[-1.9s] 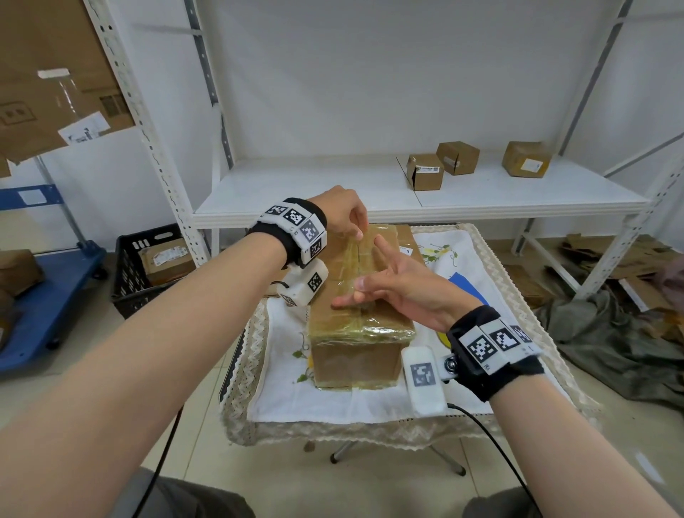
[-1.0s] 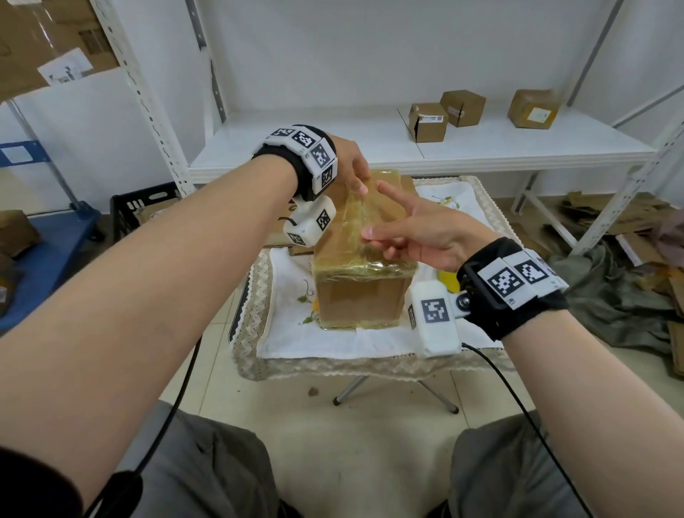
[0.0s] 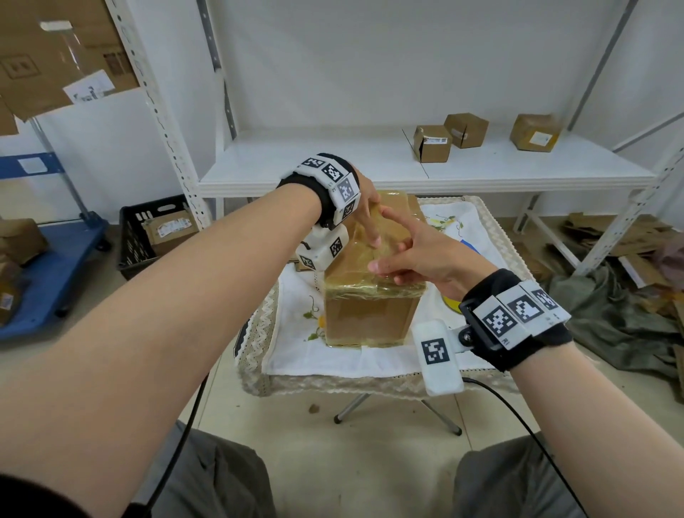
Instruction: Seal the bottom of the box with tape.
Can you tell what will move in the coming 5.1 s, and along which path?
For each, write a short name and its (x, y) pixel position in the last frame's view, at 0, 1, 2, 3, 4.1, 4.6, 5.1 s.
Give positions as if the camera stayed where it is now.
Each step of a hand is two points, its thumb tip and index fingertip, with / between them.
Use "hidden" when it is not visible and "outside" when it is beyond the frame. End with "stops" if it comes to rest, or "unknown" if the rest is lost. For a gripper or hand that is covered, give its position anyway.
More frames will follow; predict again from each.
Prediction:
left hand: (389, 249)/(372, 213) (393, 256)/(371, 207) (379, 254)/(366, 213) (358, 247)/(358, 209) (372, 225)/(368, 200) (364, 211)/(367, 187) (363, 212)/(367, 190)
right hand: (371, 274)/(377, 209) (373, 290)/(367, 213) (364, 288)/(367, 206) (372, 290)/(362, 192) (362, 282)/(368, 181) (356, 294)/(362, 187) (362, 277)/(375, 191)

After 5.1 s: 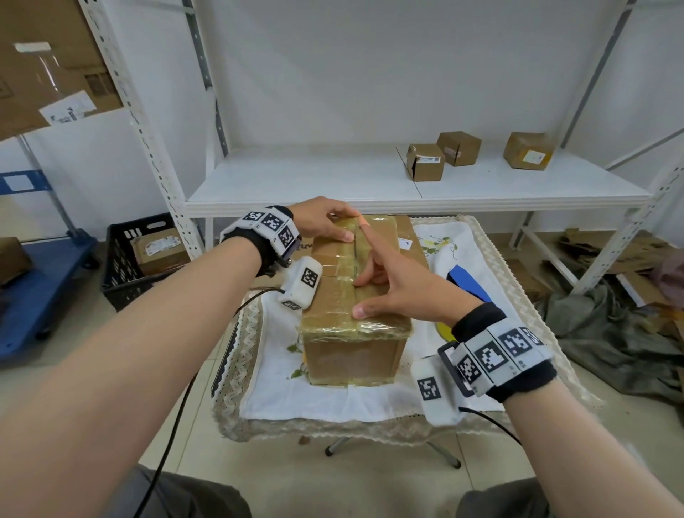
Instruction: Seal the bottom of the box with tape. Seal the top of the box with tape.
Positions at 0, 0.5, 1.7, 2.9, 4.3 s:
taped cardboard box: (356, 308) (355, 304) (368, 253) (364, 251) (368, 292)
blue tape dispenser with yellow roll: (465, 288) (465, 288) (465, 288) (465, 288) (466, 312)
left hand: (351, 238)/(355, 215) (355, 237)/(352, 215) (313, 208)/(329, 262) (317, 257)/(325, 279) (356, 236)/(356, 218)
right hand: (347, 314)/(361, 220) (347, 315)/(365, 211) (406, 225)/(393, 242) (413, 252)/(382, 263) (477, 318)/(498, 308)

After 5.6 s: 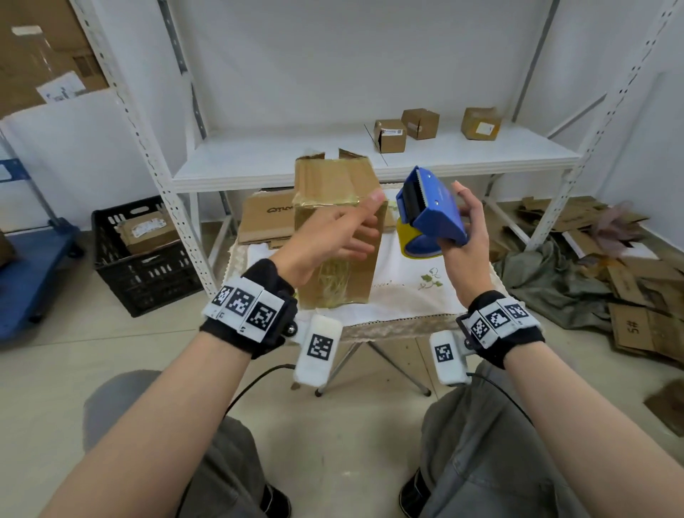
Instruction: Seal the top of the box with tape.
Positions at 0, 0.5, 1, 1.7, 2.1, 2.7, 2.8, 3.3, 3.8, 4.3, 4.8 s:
blue tape dispenser with yellow roll: (427, 213) (416, 216) (401, 217) (449, 221) (440, 223) (448, 229) (447, 226) (444, 221) (436, 211) (426, 242) (424, 258)
strip of clear tape: hidden hidden hidden (425, 183) (410, 189) (403, 182) (403, 180) (397, 177) (413, 178) (409, 171) (398, 174)
left hand: (379, 194)/(378, 223) (361, 218)/(362, 220) (363, 175)/(365, 186) (425, 179)/(407, 188) (406, 177)/(394, 177) (387, 148)/(379, 147) (387, 145)/(379, 144) (376, 137)/(373, 137) (422, 150)/(415, 147) (417, 136)/(409, 129) (406, 138)/(393, 132)
right hand: (441, 234)/(456, 190) (424, 236)/(438, 199) (411, 242)/(423, 193) (435, 246)/(456, 202) (420, 244)/(449, 202) (441, 255)/(461, 213) (438, 253)/(459, 213) (433, 245)/(455, 209) (428, 237)/(453, 212) (415, 246)/(426, 248) (422, 246)/(442, 238)

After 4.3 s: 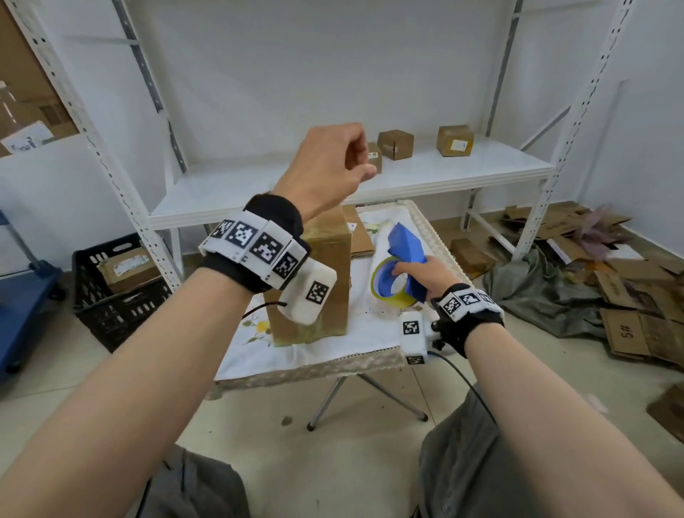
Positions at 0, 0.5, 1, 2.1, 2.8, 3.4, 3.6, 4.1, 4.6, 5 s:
blue tape dispenser with yellow roll: (399, 269) (399, 285) (368, 295) stops
strip of clear tape: (368, 205) (356, 208) (361, 194) (302, 242) (305, 238) (306, 237) (307, 237) (299, 239) stops
left hand: (372, 169)/(362, 164) (360, 173)/(346, 168) (338, 164)/(323, 163) (264, 252)/(252, 245) (272, 250)/(260, 244) (271, 246)/(261, 241) (274, 248)/(263, 242) (261, 253)/(250, 247) (269, 252)/(250, 244) (268, 247)/(252, 237)
right hand: (390, 273)/(403, 273) (399, 272)/(419, 261) (386, 213)/(393, 191) (344, 242)/(359, 213) (345, 241)/(363, 207) (344, 239)/(358, 199) (347, 240)/(358, 201) (337, 247)/(337, 209) (331, 238)/(340, 206) (329, 228)/(335, 200)

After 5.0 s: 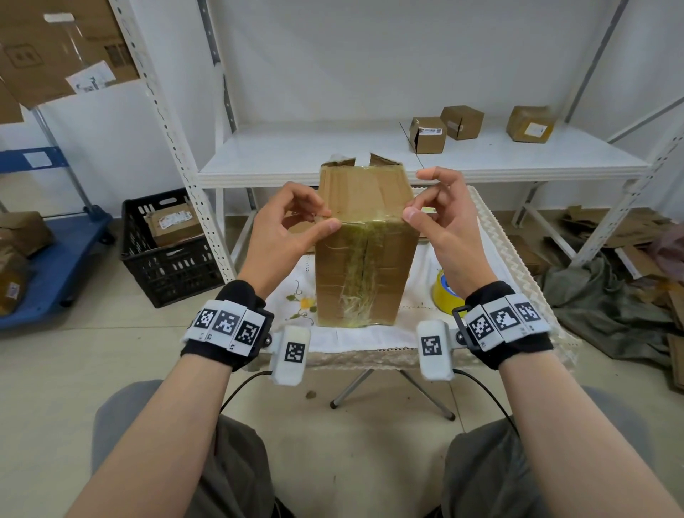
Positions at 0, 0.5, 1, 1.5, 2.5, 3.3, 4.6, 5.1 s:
strip of clear tape: (369, 218) (369, 215) (371, 215) (367, 212) (352, 216) (356, 217) (361, 219) (366, 218)
left hand: (336, 222)/(319, 208) (334, 210)/(323, 214) (333, 210)/(322, 215) (333, 209)/(324, 211) (333, 208)/(324, 214) (331, 219)/(330, 206) (335, 219)/(335, 216) (337, 223)/(329, 215)
right hand: (406, 209)/(418, 177) (407, 209)/(425, 168) (412, 215)/(423, 175) (404, 206)/(415, 177) (356, 223)/(348, 199) (358, 224)/(349, 189) (381, 222)/(388, 191) (396, 218)/(415, 193)

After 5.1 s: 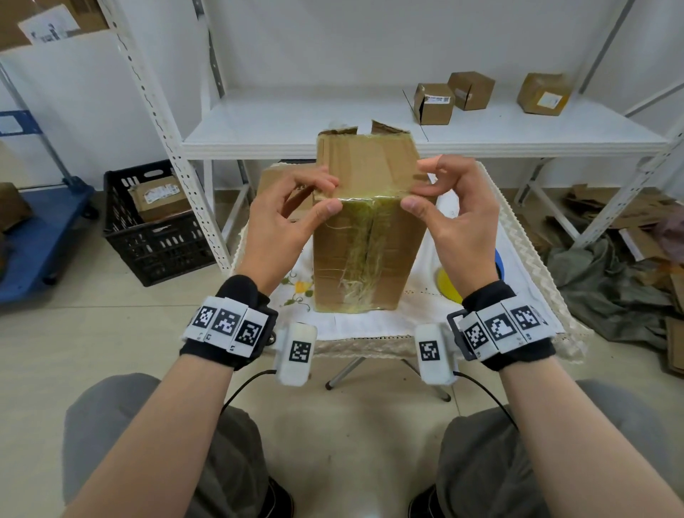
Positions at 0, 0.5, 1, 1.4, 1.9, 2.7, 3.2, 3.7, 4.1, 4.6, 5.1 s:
taped cardboard box: (366, 220) (369, 220) (370, 220) (369, 218) (368, 219) (347, 213) (342, 150) (366, 163) (382, 202) (388, 217) (385, 207)
strip of clear tape: (370, 198) (376, 197) (377, 201) (372, 197) (370, 198) (343, 184) hidden hidden hidden hidden hidden
left hand: (335, 202)/(327, 193) (345, 192)/(346, 187) (369, 207)/(355, 196) (325, 197)/(321, 201) (320, 205)/(315, 186) (311, 199)/(299, 193) (257, 157)/(245, 158) (284, 213)/(301, 223) (318, 250)/(334, 277) (327, 243)/(331, 261) (358, 203)/(359, 182)
right hand: (404, 198)/(427, 168) (401, 203)/(428, 159) (390, 200)/(419, 162) (426, 196)/(453, 155) (420, 200)/(443, 153) (431, 217)/(440, 211) (433, 216)/(409, 211) (458, 164)/(489, 138) (439, 164)/(466, 132) (447, 185)/(466, 151) (443, 174)/(458, 141)

